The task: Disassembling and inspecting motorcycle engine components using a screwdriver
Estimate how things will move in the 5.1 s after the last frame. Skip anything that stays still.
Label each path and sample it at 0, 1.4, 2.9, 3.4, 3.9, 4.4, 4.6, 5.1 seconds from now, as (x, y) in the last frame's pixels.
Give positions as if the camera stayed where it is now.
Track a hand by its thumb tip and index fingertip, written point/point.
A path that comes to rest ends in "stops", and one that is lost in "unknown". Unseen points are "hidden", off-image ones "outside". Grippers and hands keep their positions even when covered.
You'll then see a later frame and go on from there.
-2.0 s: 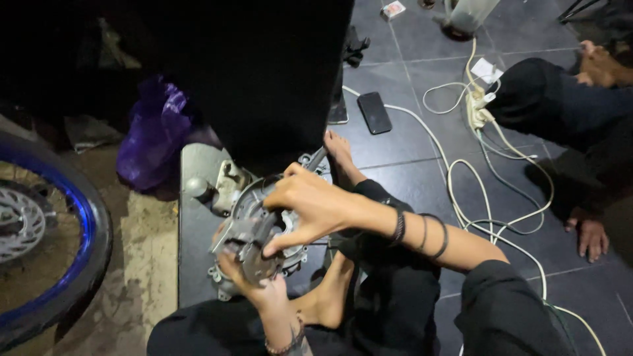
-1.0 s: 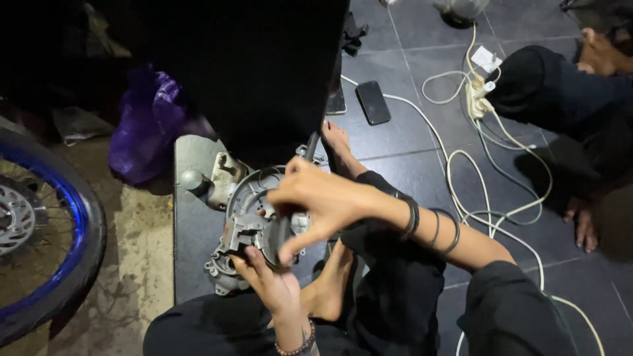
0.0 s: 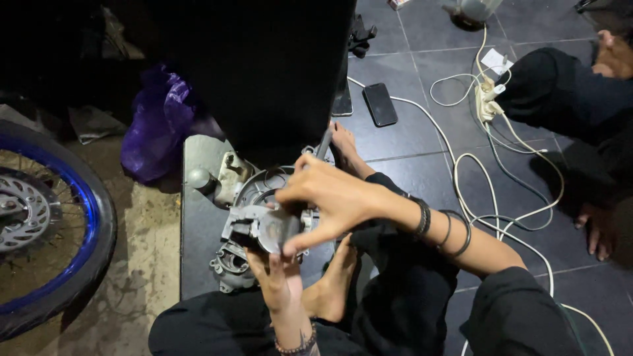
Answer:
silver engine cover with round disc: (261, 228) (274, 233) (277, 237) (281, 239) (280, 232) (282, 240) stops
dark gray cleaning brush: (305, 186) (310, 187) (308, 205) (316, 175) (312, 198) (315, 178) (313, 183) (312, 203)
left hand: (276, 255)/(251, 225) (305, 263)/(250, 215) (311, 269)/(251, 220) (313, 269)/(253, 216) (311, 256)/(251, 221) (314, 274)/(256, 216) stops
right hand: (288, 251)/(289, 212) (298, 258)/(296, 214) (314, 286)/(307, 233) (299, 239)/(307, 196) (313, 272)/(304, 222) (301, 250)/(309, 204) (303, 251)/(312, 202) (314, 286)/(309, 233)

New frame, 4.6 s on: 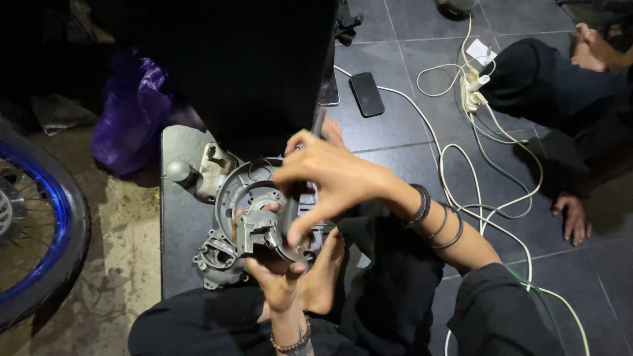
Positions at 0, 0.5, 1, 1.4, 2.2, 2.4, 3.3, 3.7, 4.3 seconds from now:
dark gray cleaning brush: (303, 177) (302, 197) (306, 170) (301, 197) (303, 182) (304, 182) (291, 188) (294, 173) (292, 179)
left hand: (303, 270)/(241, 212) (302, 267)/(240, 230) (302, 266)/(242, 210) (301, 263)/(241, 218) (296, 270)/(244, 212) (292, 267)/(243, 215) (287, 262)/(237, 227) (287, 275)/(237, 222) (286, 280)/(233, 222)
right hand: (293, 247)/(301, 196) (305, 282)/(299, 228) (293, 244)/(298, 198) (308, 285)/(299, 227) (301, 255)/(297, 210) (299, 249)/(285, 204) (292, 267)/(283, 216) (286, 254)/(294, 198) (282, 260)/(292, 206)

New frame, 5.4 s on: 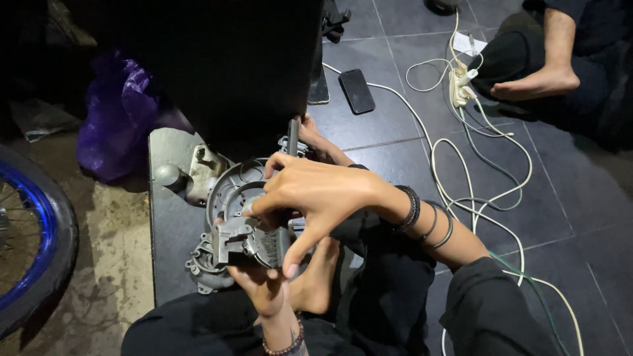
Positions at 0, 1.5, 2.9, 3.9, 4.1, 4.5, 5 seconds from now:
silver engine cover with round disc: (247, 243) (245, 247) (243, 260) (245, 256) (248, 257) (247, 256) (243, 254)
dark gray cleaning brush: (288, 195) (292, 192) (290, 191) (286, 192) (286, 179) (286, 189) (286, 198)
left hand: (275, 269)/(218, 229) (275, 279)/(215, 227) (260, 291)/(212, 232) (271, 285)/(220, 230) (270, 285)/(220, 229) (251, 292)/(220, 230) (230, 280)/(223, 224)
right hand: (294, 279)/(253, 222) (296, 275)/(286, 222) (292, 278)/(266, 222) (293, 284)/(262, 229) (280, 273)/(270, 216) (290, 283)/(259, 226) (292, 287)/(253, 228)

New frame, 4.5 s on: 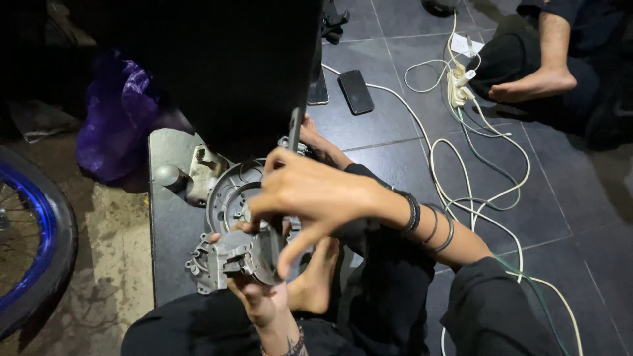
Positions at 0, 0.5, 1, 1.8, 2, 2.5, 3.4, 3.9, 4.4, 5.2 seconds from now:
silver engine cover with round disc: (244, 257) (240, 255) (236, 252) (242, 254) (228, 256) (233, 261) (235, 261) (238, 262) stops
dark gray cleaning brush: (283, 190) (283, 199) (273, 202) (268, 202) (276, 175) (267, 202) (277, 185) (273, 196) (278, 185) (282, 208)
left hand: (249, 293)/(217, 231) (227, 282)/(221, 225) (227, 289)/(237, 233) (231, 265)/(259, 239) (247, 274)/(256, 255) (251, 270)/(237, 240) (278, 257)/(231, 230) (284, 259)/(236, 229) (281, 256)/(232, 230) (282, 263)/(231, 236)
right hand: (288, 283)/(256, 227) (290, 287)/(250, 229) (276, 240)/(234, 220) (266, 259)/(241, 201) (253, 212)/(251, 194) (245, 251)/(255, 224) (257, 233)/(264, 203) (256, 251)/(253, 217) (257, 235)/(268, 202) (252, 252)/(257, 219)

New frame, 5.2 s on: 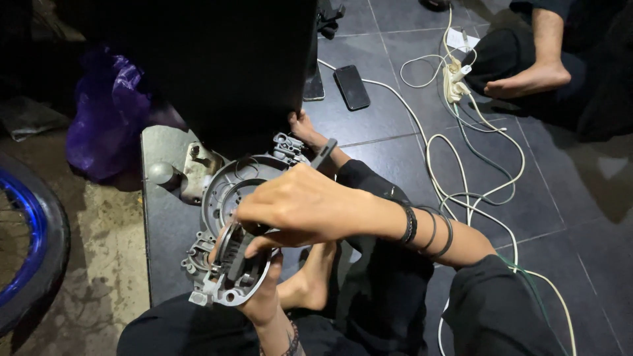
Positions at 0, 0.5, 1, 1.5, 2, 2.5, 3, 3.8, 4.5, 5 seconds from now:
dark gray cleaning brush: (277, 208) (279, 197) (278, 187) (272, 208) (285, 188) (273, 206) (272, 204) (282, 190) (282, 195) (280, 202)
right hand: (247, 253)/(251, 219) (254, 245)/(256, 214) (254, 209)/(264, 190) (258, 243)/(251, 218) (262, 221)/(277, 199) (260, 246)/(259, 223) (256, 245)/(261, 217) (264, 228)/(270, 207) (266, 234)/(269, 215) (264, 244)/(268, 218)

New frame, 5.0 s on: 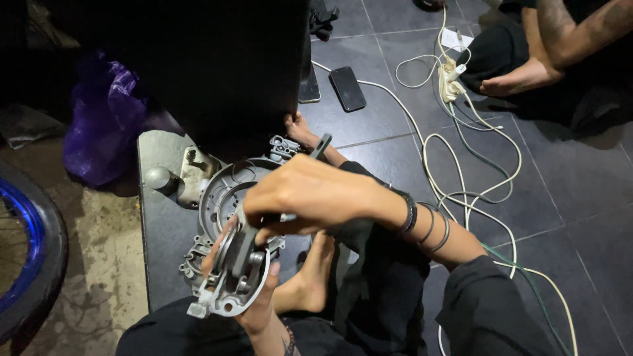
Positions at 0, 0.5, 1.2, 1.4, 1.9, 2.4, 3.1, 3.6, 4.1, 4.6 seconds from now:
silver engine cover with round disc: (233, 272) (235, 275) (237, 278) (235, 278) (239, 280) (237, 283) (234, 285) stops
dark gray cleaning brush: (276, 202) (276, 209) (284, 201) (285, 191) (283, 204) (285, 198) (288, 192) (295, 210) (298, 196) (303, 199)
left hand: (275, 269)/(222, 240) (280, 265)/(225, 236) (280, 270)/(223, 246) (279, 272)/(221, 246) (279, 273)/(222, 247) (280, 272)/(221, 246) (274, 275)/(216, 256) (275, 268)/(219, 247) stops
right hand: (260, 244)/(264, 219) (262, 250)/(266, 226) (267, 241)/(272, 217) (269, 225)/(273, 205) (269, 243)/(273, 219) (271, 233)/(270, 213) (272, 225)/(276, 209) (273, 242)/(286, 224) (273, 226)/(291, 206) (278, 230)/(290, 213)

